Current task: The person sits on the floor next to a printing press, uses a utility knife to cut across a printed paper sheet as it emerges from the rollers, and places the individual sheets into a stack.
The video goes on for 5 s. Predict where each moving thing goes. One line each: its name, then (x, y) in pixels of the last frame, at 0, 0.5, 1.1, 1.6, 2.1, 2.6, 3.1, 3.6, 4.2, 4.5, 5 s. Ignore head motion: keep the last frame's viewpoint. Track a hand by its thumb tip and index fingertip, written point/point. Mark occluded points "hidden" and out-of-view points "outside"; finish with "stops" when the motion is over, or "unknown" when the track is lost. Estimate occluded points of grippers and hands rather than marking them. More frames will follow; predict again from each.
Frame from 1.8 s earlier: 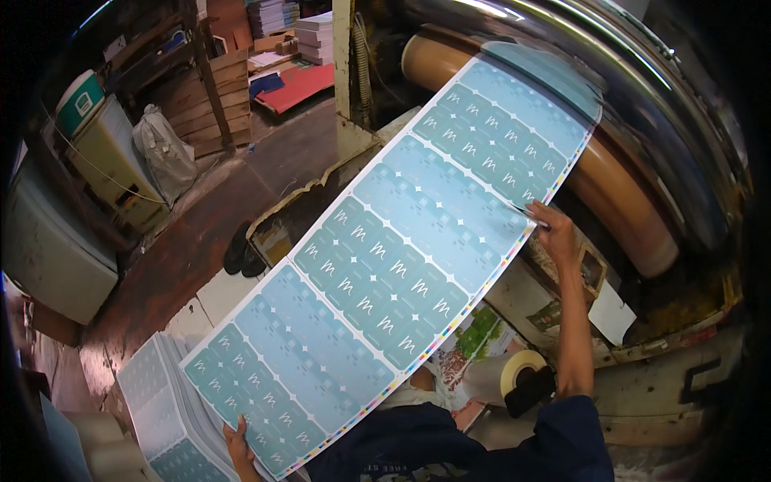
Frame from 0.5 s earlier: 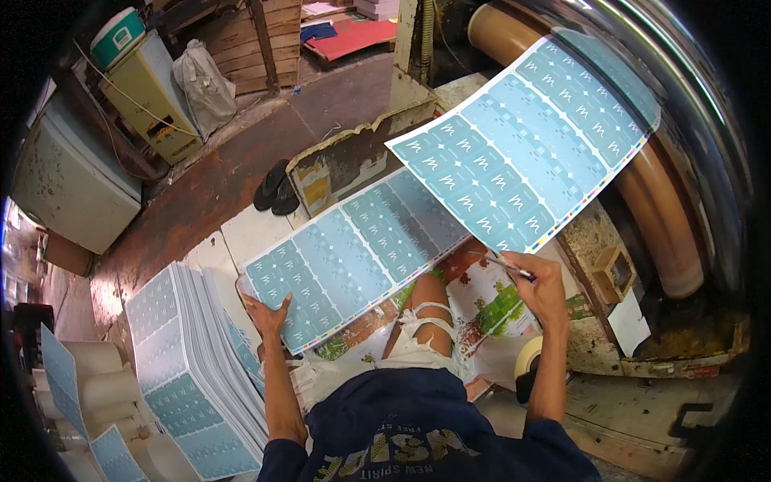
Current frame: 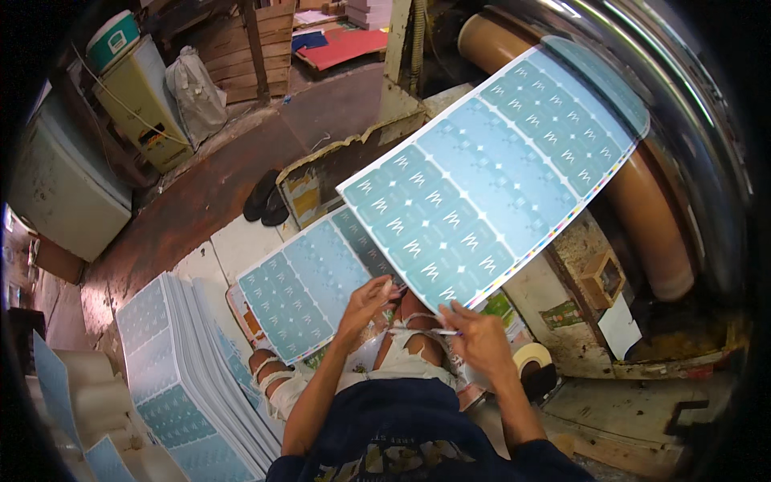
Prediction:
purple utility knife: (438, 331) (436, 316) (612, 198) (599, 176) (577, 178) (558, 188) (518, 212) (507, 253) (472, 298) (464, 309) (461, 335)
teal and blue printed sheet: (494, 181) (481, 189) (464, 199) (442, 213) (403, 236) (342, 269) (334, 268) (343, 265) (338, 270) (332, 273) (326, 283)
teal and blue printed sheet: hidden hidden hidden (577, 84) (568, 103) (536, 113) (514, 131) (503, 151) (490, 176) (486, 182) (492, 188)
left hand: (380, 288)/(384, 279) (381, 294)/(380, 288) (336, 320)/(331, 307) (310, 339)/(304, 325) (283, 356)/(275, 346) (225, 372)/(218, 368) (256, 336)/(254, 331) (271, 321)/(251, 308) (306, 336)/(276, 314) (288, 343)/(269, 320) (300, 346)/(282, 320)
right hand: (455, 333)/(441, 307) (442, 334)/(436, 300) (616, 189)/(607, 191) (604, 169)/(596, 172) (595, 190)/(594, 158) (567, 204)/(559, 188) (531, 225)/(521, 210) (511, 258)/(503, 241) (484, 305)/(468, 280) (481, 315)/(462, 291) (475, 338)/(458, 319)

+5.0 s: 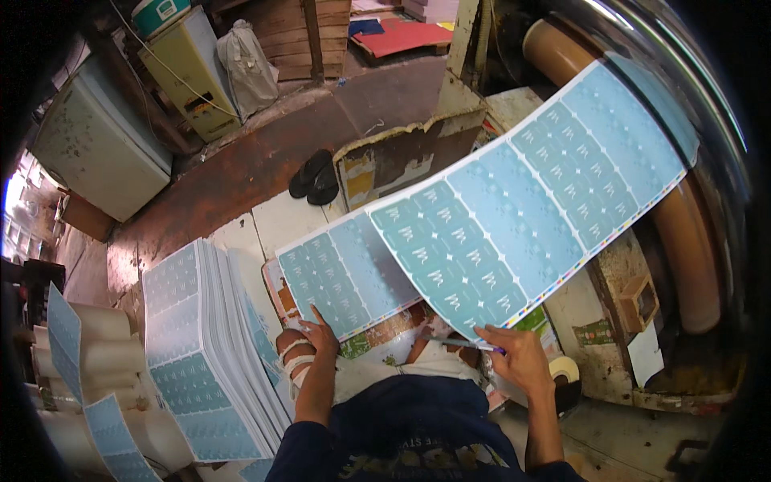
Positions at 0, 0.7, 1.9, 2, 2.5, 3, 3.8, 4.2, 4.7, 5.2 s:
purple utility knife: (477, 346) hidden (582, 222) (583, 209) (568, 222) (541, 252) (448, 316) (635, 209) (655, 179) (652, 192)
teal and blue printed sheet: (349, 275) (288, 285) hidden hidden hidden hidden hidden hidden hidden hidden
teal and blue printed sheet: (524, 199) (486, 205) (402, 266) (388, 268) (367, 260) (372, 255) (362, 223) (362, 223) (362, 223) hidden
teal and blue printed sheet: hidden hidden (584, 130) (578, 124) (582, 137) (567, 144) (524, 178) (519, 186) (494, 194) (454, 228)
left hand: (317, 335)/(302, 308) (339, 308)/(341, 296) (249, 357)/(243, 346) (246, 358)/(239, 349) (266, 323)/(261, 317) (288, 300)/(276, 291) (433, 269)/(429, 256) (396, 287)/(391, 272) (349, 315)/(344, 296) (305, 344)/(301, 328)
right hand: (491, 351)/(476, 329) (395, 375)/(388, 360) (591, 231)/(587, 203) (586, 218)/(581, 202) (569, 229)/(565, 217) (541, 257)/(536, 240) (469, 328)/(461, 302) (642, 203)/(632, 201) (660, 167)/(653, 168) (638, 194)/(646, 185)

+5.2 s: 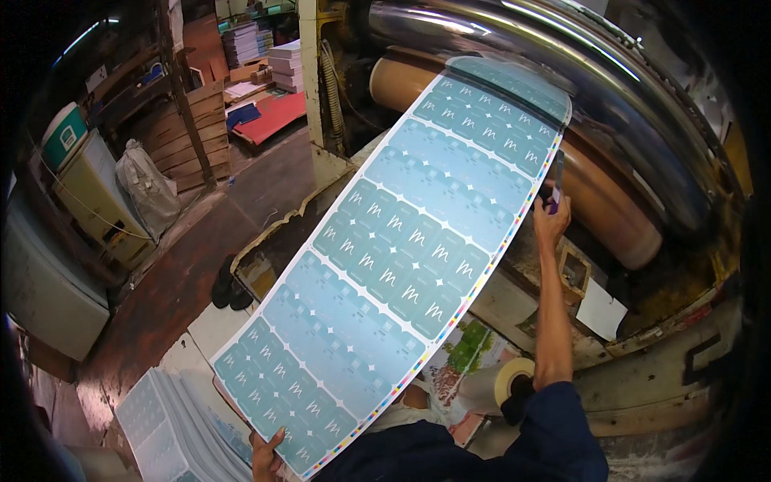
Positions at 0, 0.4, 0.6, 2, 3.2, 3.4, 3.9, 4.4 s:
purple utility knife: (557, 187) (518, 179) (527, 162) (461, 316) (395, 404) (439, 334) (548, 250) (537, 220)
teal and blue printed sheet: (379, 289) (364, 304) (351, 307) (314, 337) (270, 382) (270, 382) hidden hidden
teal and blue printed sheet: (494, 120) (489, 133) (486, 127) (409, 242) (384, 285) (394, 280) (358, 280) (358, 292)
left hand: (282, 431)/(274, 418) (277, 436)/(269, 431) (274, 444)/(267, 440) (291, 399)/(276, 391) (342, 365)/(338, 352) (327, 373)/(319, 360) (255, 399)/(251, 386) (245, 421)/(239, 409)
right hand: (543, 194)/(548, 183) (541, 189)/(523, 170) (527, 173)/(521, 167) (445, 310)/(443, 320) (402, 421)/(391, 400) (443, 353)/(438, 346) (549, 242)/(547, 230) (541, 201)/(534, 205)

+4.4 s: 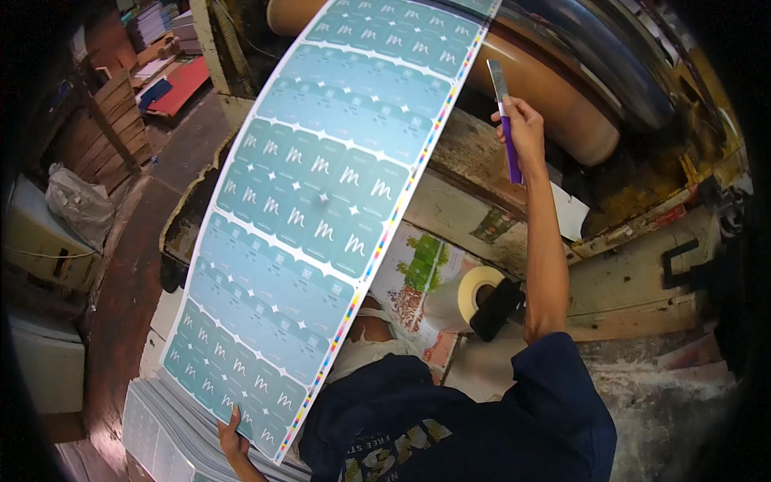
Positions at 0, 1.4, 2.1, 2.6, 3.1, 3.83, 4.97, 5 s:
purple utility knife: (505, 120) (462, 114) (400, 288) (385, 352) (419, 268) (524, 42) (464, 109) (456, 110)
teal and blue printed sheet: (307, 235) (284, 311) (274, 312) (230, 341) (230, 341) (230, 341) hidden hidden
teal and blue printed sheet: (398, 30) (414, 40) (337, 171) (357, 172) (364, 142) (375, 122) (271, 310) (266, 317)
left hand: (234, 411)/(225, 398) (249, 446)/(242, 440) (245, 380)/(237, 376) (287, 343)/(276, 330) (325, 330)/(317, 316) (315, 347)/(294, 330) (248, 445)/(240, 436) (247, 446)/(238, 438)
right hand: (507, 98)/(498, 103) (468, 119)/(453, 107) (401, 274)/(382, 264) (391, 342)/(371, 326) (435, 276)/(420, 257) (525, 29)/(518, 30) (462, 127)/(456, 118) (458, 130)/(451, 121)

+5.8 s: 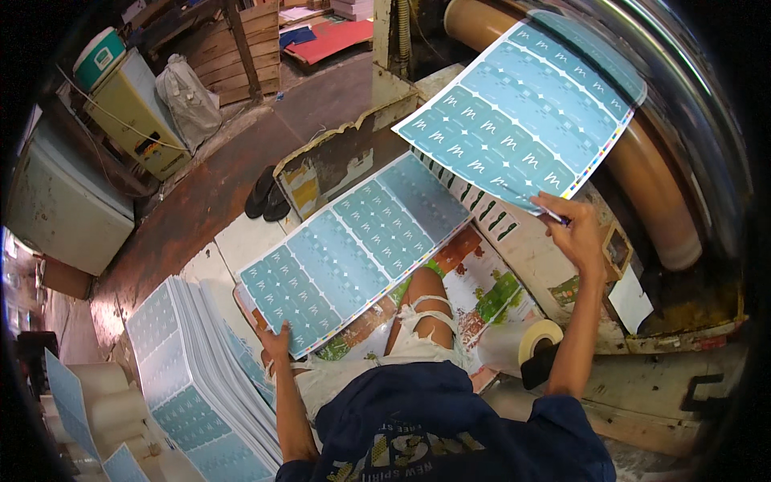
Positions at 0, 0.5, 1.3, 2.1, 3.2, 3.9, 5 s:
purple utility knife: (542, 210) (527, 259) (455, 314) (558, 185) (580, 163) (565, 169) (457, 280)
teal and blue printed sheet: (352, 249) (301, 271) (301, 271) (301, 271) hidden hidden hidden
teal and blue printed sheet: (520, 118) (490, 153) (525, 153) (470, 164) (407, 226) (346, 249) (327, 264)
teal and blue printed sheet: hidden hidden hidden hidden (565, 79) (551, 94) (487, 156)
left hand: (281, 323)/(265, 317) (413, 451)/(367, 434) (257, 419)/(235, 414) (332, 311)/(322, 300) (264, 374)/(251, 363) (250, 346)/(242, 339) (325, 299)/(301, 289)
right hand: (543, 217)/(535, 197) (535, 266)/(526, 244) (474, 317)/(457, 285) (564, 198)/(556, 191) (595, 172)/(592, 141) (571, 179)/(560, 164) (481, 290)/(467, 261)

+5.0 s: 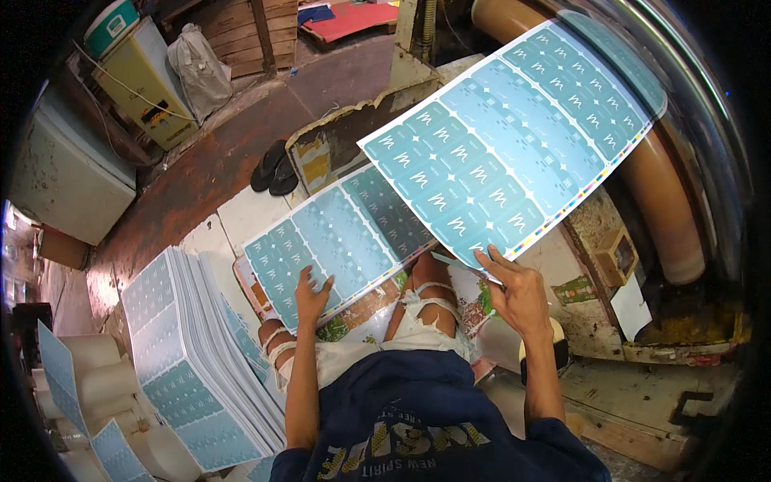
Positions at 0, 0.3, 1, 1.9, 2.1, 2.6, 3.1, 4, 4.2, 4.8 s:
purple utility knife: (470, 269) (453, 291) (641, 175) (611, 138) (623, 135) (619, 141) (581, 171) (493, 257) (480, 264) (424, 307)
teal and blue printed sheet: (512, 145) (513, 154) (501, 153) (423, 193) (422, 199) (360, 228) (361, 227) (339, 235) (338, 233) (296, 238)
teal and blue printed sheet: hidden hidden hidden (603, 65) (600, 76) (598, 78) (554, 83) (505, 116) (512, 120) (495, 134)
left hand: (331, 277)/(308, 266) (393, 238)/(405, 234) (380, 282)/(369, 265) (286, 338)/(278, 323) (286, 344)/(276, 329) (264, 331)/(255, 324) (293, 301)/(274, 294) (289, 325)/(268, 297) (308, 325)/(271, 296) (378, 231)/(385, 222)
right hand: (494, 282)/(483, 250) (477, 302)/(466, 265) (644, 161)/(636, 159) (631, 154)/(634, 123) (630, 151)/(624, 132) (619, 156)/(612, 139) (585, 187)/(578, 165) (497, 263)/(488, 233) (495, 275)/(483, 246) (448, 314)/(438, 271)

